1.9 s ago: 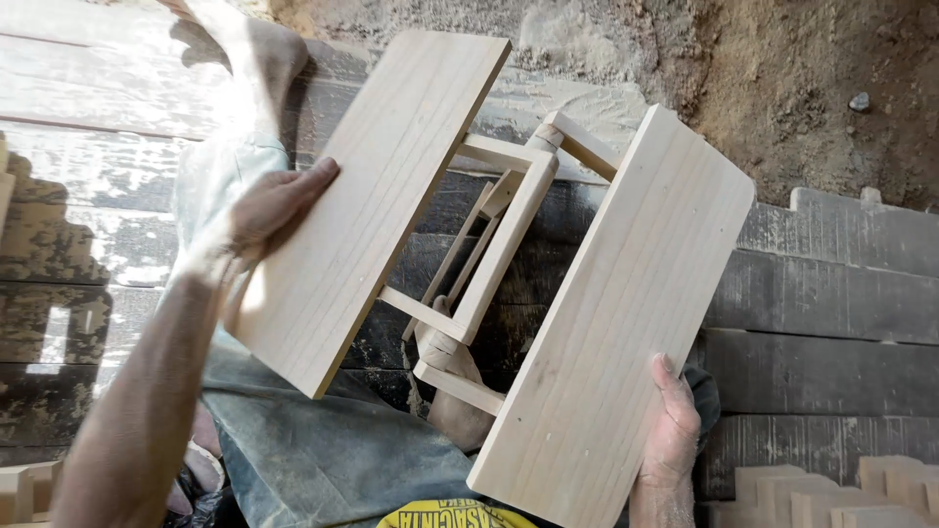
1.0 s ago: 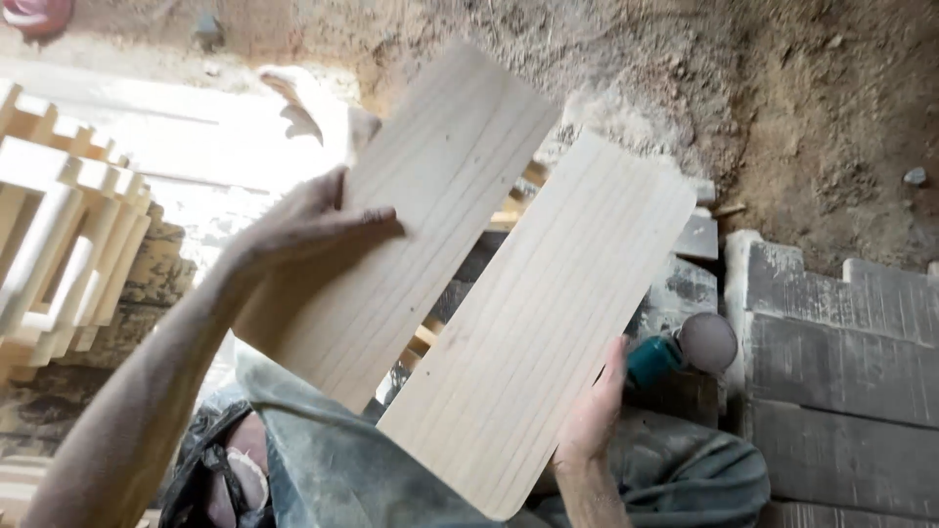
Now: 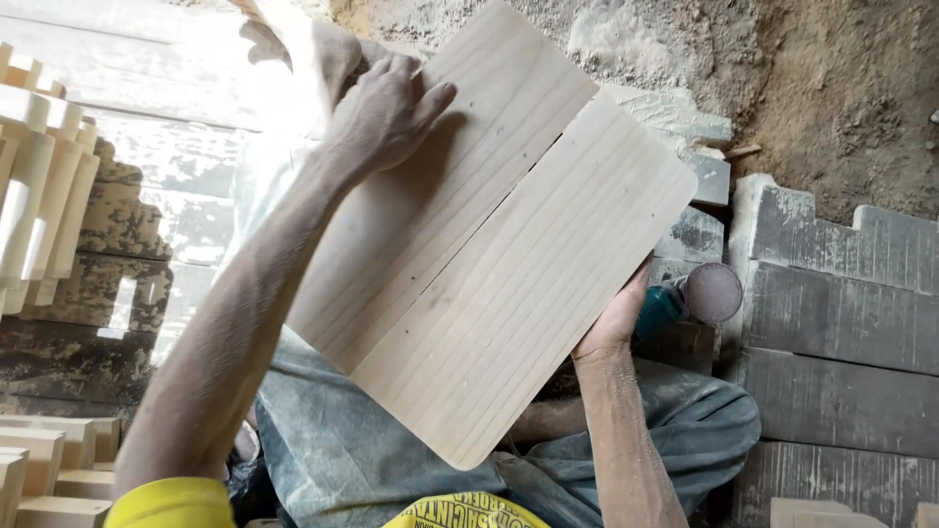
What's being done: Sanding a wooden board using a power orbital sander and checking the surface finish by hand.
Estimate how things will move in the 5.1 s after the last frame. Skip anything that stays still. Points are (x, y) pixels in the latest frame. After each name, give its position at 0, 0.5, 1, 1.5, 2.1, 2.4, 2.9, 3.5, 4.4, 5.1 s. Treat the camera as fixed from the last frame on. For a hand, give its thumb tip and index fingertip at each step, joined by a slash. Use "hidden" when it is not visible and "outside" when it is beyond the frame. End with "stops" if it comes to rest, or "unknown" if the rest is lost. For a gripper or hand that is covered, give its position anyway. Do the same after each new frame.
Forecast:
folding wooden table: (469, 235) (476, 236) (476, 232) (475, 233) (508, 132) (525, 170) (547, 210) (554, 209) (561, 220) (564, 214)
left hand: (449, 89)/(414, 74) (504, 78)/(441, 39) (511, 334)/(493, 254) (435, 129)/(395, 134) (345, 92)/(351, 111) (423, 238)/(449, 228) (557, 469)/(563, 450) (379, 144)/(392, 171) (398, 161)/(397, 184) (569, 60)/(538, 88)
right hand: (651, 269)/(618, 238) (650, 275)/(620, 244) (664, 264)/(638, 245) (599, 310)/(567, 285) (653, 181)/(620, 154) (648, 108)/(651, 79) (547, 74)/(549, 53) (512, 85)/(528, 52) (418, 354)/(443, 319) (561, 309)/(567, 314)

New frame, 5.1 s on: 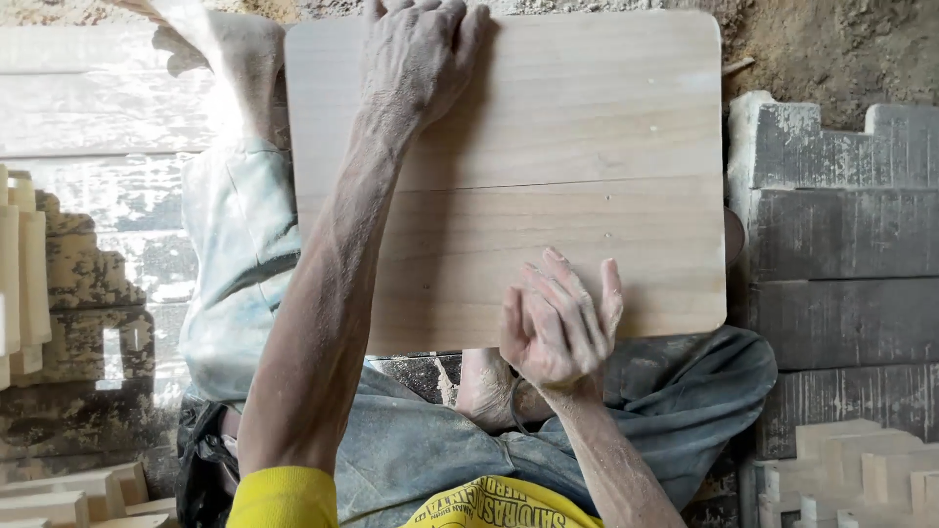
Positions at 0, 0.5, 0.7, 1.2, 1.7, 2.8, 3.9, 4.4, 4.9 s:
folding wooden table: (511, 185) (485, 194) (485, 194) (507, 184) (482, 174) (464, 208) stops
teal power sander: hidden hidden hidden hidden (734, 289) hidden (592, 527) (580, 475) outside
round sandpaper disc: (732, 239) (732, 239) (732, 239) (732, 239) (822, 304) hidden hidden hidden outside
left hand: (478, 4)/(453, 42) (558, 240)/(569, 163) (468, 296)/(458, 211) (299, 177)/(309, 200) (297, 174)/(297, 199) (349, 322)/(300, 274) outside outside/(550, 509) (473, 488)/(454, 402)
right hand: (516, 299)/(522, 304) (639, 368)/(672, 374) (703, 360)/(728, 338) (644, 282)/(646, 283) (730, 295)/(724, 291) unknown

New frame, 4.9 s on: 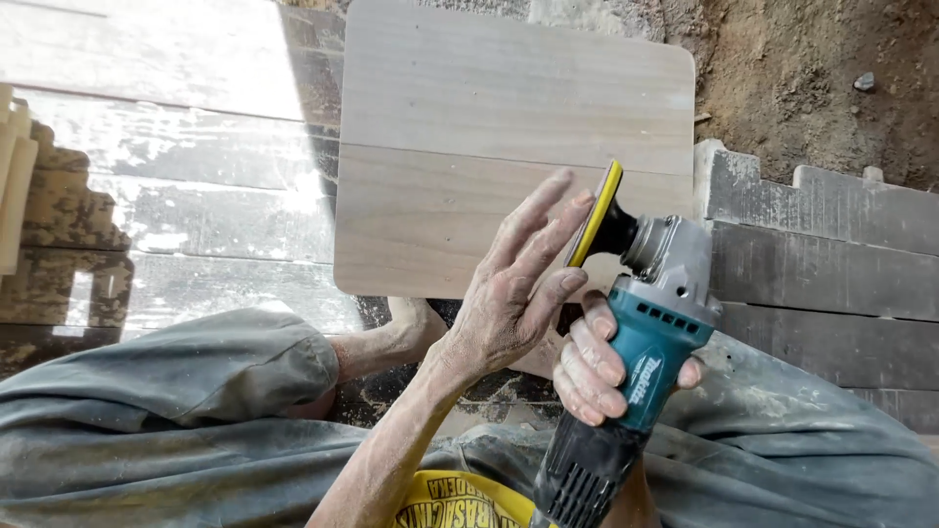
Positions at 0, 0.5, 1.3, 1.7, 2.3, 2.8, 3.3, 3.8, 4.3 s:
teal power sander: (646, 352) (628, 362) (659, 396) (633, 398) (567, 377) stops
round sandpaper disc: (590, 214) (576, 223) (572, 229) (517, 191) (529, 199) (536, 189) hidden hidden hidden
left hand: (580, 260)/(582, 183) (552, 168)/(602, 159) (524, 185)/(527, 204) (487, 174)/(512, 155) (493, 180)/(523, 185) (500, 190)/(529, 190) (504, 194)/(529, 197) (512, 200)/(534, 207) (481, 187)/(538, 205)
right hand: (681, 334)/(608, 280) (657, 377)/(592, 329) (689, 431)/(623, 366) (647, 433)/(596, 358) (567, 399)/(549, 307) (562, 390)/(545, 302) (566, 390)/(548, 300) stops

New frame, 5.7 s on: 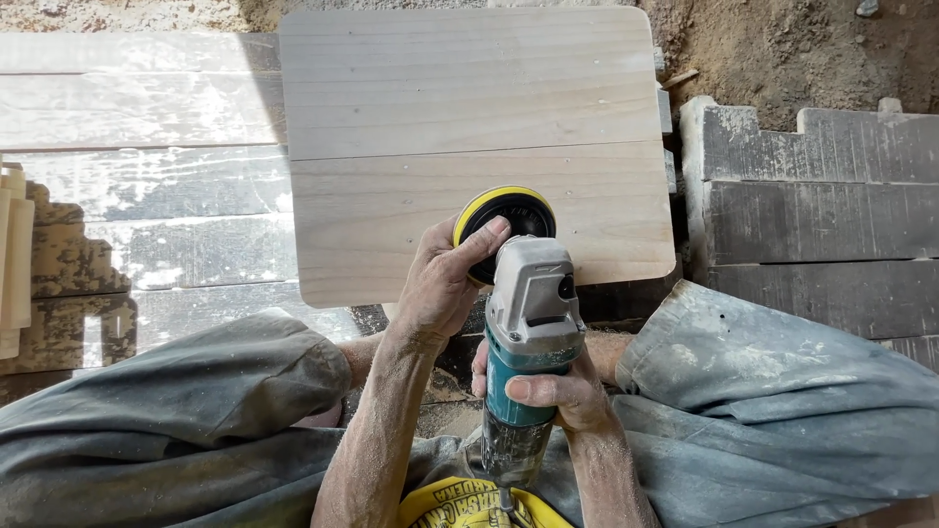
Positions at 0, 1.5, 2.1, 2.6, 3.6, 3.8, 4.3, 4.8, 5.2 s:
teal power sander: (525, 374) (515, 387) (510, 279) (420, 249) (315, 246) (404, 242) (638, 214) (430, 230) (363, 250)
left hand: (506, 221)/(503, 233) (373, 180)/(471, 152) (511, 424)/(526, 410) (447, 388)/(457, 386) (314, 282)/(303, 247) (409, 283)/(378, 242) (630, 249)/(588, 211) (427, 271)/(404, 228) (366, 290)/(349, 251)
right hand: (515, 391)/(493, 334) (514, 402)/(469, 338) (494, 287)/(478, 244) (401, 252)/(408, 221) (294, 236)/(311, 224) (392, 232)/(397, 217) (644, 210)/(631, 194) (418, 222)/(427, 209) (335, 239)/(341, 235)

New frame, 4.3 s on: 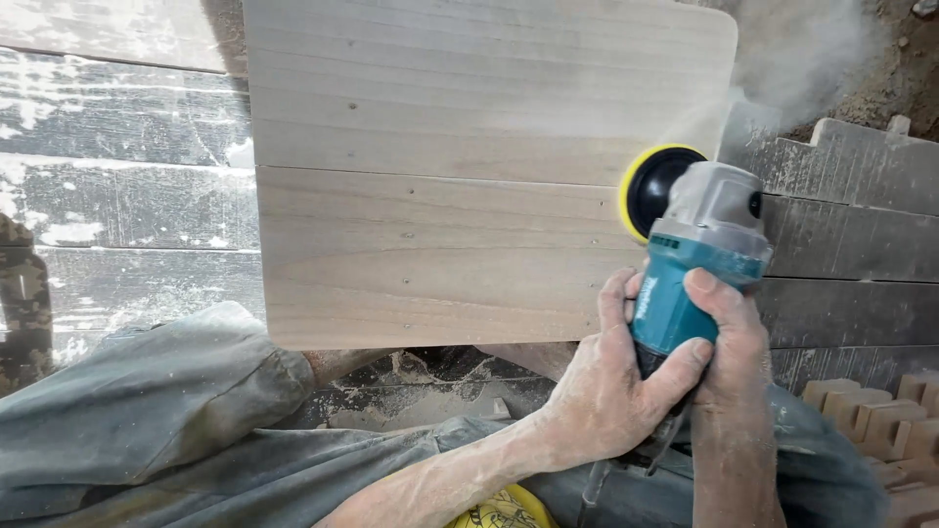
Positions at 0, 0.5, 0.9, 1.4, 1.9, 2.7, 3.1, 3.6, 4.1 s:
teal power sander: (687, 290) (462, 286) (379, 307) (707, 284) (460, 261) (738, 276) (521, 224) (522, 246) (678, 198)
left hand: (691, 356)/(629, 270) (465, 355)/(424, 269) (386, 369)/(352, 289) (709, 341)/(642, 267) (462, 326)/(429, 256) (744, 338)/(665, 262) (525, 279)/(486, 220) (543, 307)/(502, 247) (693, 250)/(632, 202)
right hand: (692, 286)/(669, 248) (452, 282)/(450, 242) (349, 300)/(347, 277) (714, 273)/(702, 235) (449, 257)/(445, 232) (753, 264)/(726, 230) (514, 212)/(508, 184) (474, 234)/(484, 212) (673, 157)/(673, 144)

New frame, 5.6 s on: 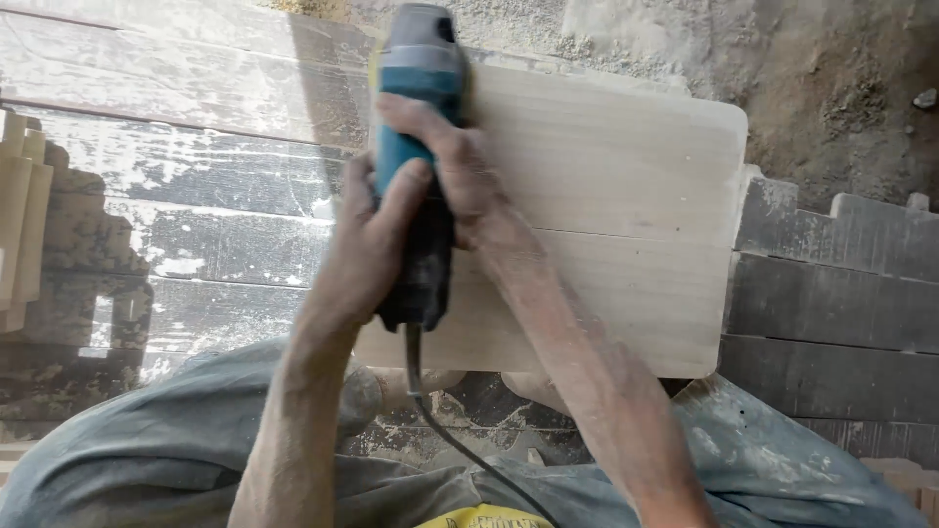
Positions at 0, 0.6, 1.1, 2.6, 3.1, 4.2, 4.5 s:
teal power sander: (415, 132) (758, 197) (370, 331) (446, 428) (722, 418) (811, 440) (826, 419)
left hand: (427, 170)/(416, 158) (768, 240)/(705, 212) (381, 372)/(368, 322) (460, 479)/(430, 411) (721, 493)/(687, 415) (772, 473)/(729, 416) (550, 322)/(543, 305)
right hand: (399, 114)/(387, 120) (768, 178)/(758, 140) (348, 329)/(347, 299) (423, 436)/(417, 388) (735, 404)/(707, 363) (849, 431)/(806, 390) (868, 415)/(808, 374)

